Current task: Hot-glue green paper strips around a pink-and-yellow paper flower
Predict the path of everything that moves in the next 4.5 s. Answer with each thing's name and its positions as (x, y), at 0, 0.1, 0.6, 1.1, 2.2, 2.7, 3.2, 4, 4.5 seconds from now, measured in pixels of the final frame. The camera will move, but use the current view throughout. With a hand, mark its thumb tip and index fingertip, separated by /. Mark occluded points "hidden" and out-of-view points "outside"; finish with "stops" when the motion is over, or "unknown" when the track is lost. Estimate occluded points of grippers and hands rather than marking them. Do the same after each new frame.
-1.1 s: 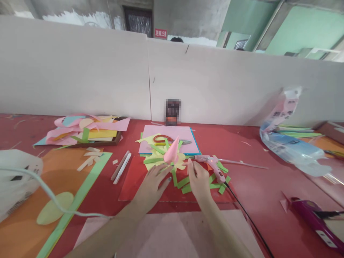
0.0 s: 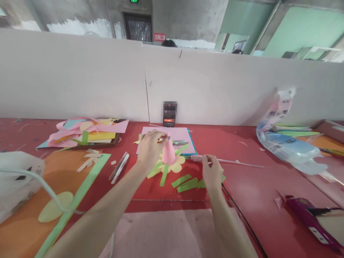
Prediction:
left hand: (168, 137)/(168, 138) (167, 136)/(168, 137) (168, 140)/(170, 140) (166, 142)/(168, 137) (175, 184)/(178, 184) (174, 186)/(174, 185) (173, 184)/(174, 183) stops
right hand: (205, 157)/(204, 157) (205, 156)/(204, 157) (204, 157)/(203, 157) (204, 157)/(203, 158) (212, 168)/(210, 165) (193, 160)/(192, 161) (188, 161)/(186, 164) (186, 162)/(184, 165) (185, 162)/(183, 165)

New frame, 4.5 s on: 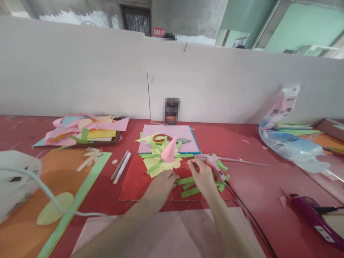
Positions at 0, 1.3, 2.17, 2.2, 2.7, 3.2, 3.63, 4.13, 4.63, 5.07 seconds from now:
green paper strip: (184, 181) (181, 164) (180, 166) (180, 167) (175, 175) (171, 176) stops
left hand: (175, 184)/(179, 181) (174, 174)/(176, 174) (174, 176)/(175, 181) (174, 176)/(175, 181) (164, 167)/(166, 169) (157, 167)/(162, 161) (163, 168)/(166, 165) stops
right hand: (190, 162)/(188, 164) (184, 165)/(179, 167) (181, 165)/(181, 171) (181, 165)/(181, 170) (178, 166)/(178, 170) (172, 168)/(171, 171) (171, 169)/(172, 164) (209, 157)/(211, 158) unknown

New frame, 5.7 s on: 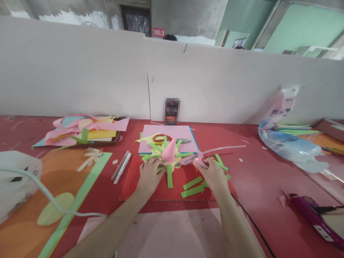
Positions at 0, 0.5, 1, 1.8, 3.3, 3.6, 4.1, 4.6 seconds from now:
left hand: (163, 169)/(165, 167) (162, 171)/(164, 169) (160, 172)/(165, 169) (166, 173)/(166, 164) (166, 175)/(168, 175) stops
right hand: (196, 163)/(202, 163) (196, 164)/(200, 166) (195, 163)/(201, 166) (193, 169)/(199, 163) (193, 171)/(195, 164) (193, 172)/(196, 164) (193, 170)/(197, 164) (197, 164)/(203, 161)

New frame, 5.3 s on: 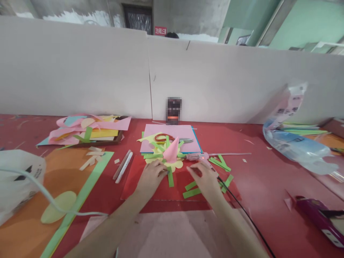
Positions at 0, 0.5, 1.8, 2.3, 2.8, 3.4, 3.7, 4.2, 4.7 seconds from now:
left hand: (167, 171)/(168, 174) (168, 169)/(169, 171) (169, 170)/(169, 167) (165, 170)/(168, 166) (166, 170)/(169, 166) (168, 171)/(171, 167) stops
right hand: (191, 167)/(191, 169) (180, 175)/(174, 171) (178, 177)/(177, 176) (173, 184)/(176, 180) (173, 183)/(171, 174) (173, 183)/(172, 175) (177, 176)/(172, 171) (174, 178)/(171, 169) (174, 178)/(171, 170)

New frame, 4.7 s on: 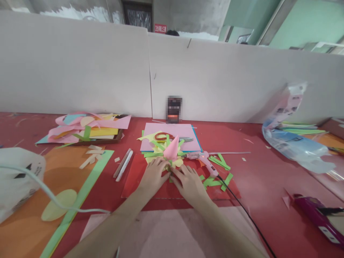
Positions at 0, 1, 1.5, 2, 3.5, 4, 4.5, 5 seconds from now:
left hand: (169, 173)/(170, 167) (168, 172)/(171, 166) (168, 172)/(171, 165) (168, 172)/(171, 163) (169, 172)/(169, 169) (168, 172)/(171, 164) (169, 172)/(171, 163) (169, 155)/(170, 150)
right hand: (174, 176)/(171, 168) (177, 176)/(172, 169) (177, 176)/(172, 169) (176, 176)/(172, 169) (176, 176)/(172, 170) (176, 175)/(172, 168) (179, 173)/(175, 166) (209, 160)/(210, 160)

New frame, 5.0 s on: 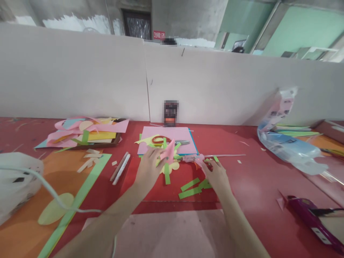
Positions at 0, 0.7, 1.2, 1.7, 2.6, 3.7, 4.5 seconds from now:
pink hot glue gun: (199, 160) (208, 152) (210, 152) (210, 153) (206, 153) (193, 160) (192, 162)
green paper strip: (167, 174) (158, 169) (159, 171) (158, 171) (158, 171) hidden hidden
green paper strip: (190, 184) (190, 184) (190, 184) (190, 184) (190, 186) (167, 180) (168, 179)
left hand: (165, 158)/(166, 153) (171, 137)/(171, 140) (174, 140)/(176, 141) (192, 181)/(191, 178) (180, 183)/(183, 185) (159, 174)/(164, 171) (160, 177)/(167, 171)
right hand: (204, 162)/(206, 162) (210, 158)/(209, 157) (212, 157)/(211, 156) (213, 157)/(212, 156) (210, 158)/(208, 157) (191, 170)/(197, 162) (193, 172)/(196, 164)

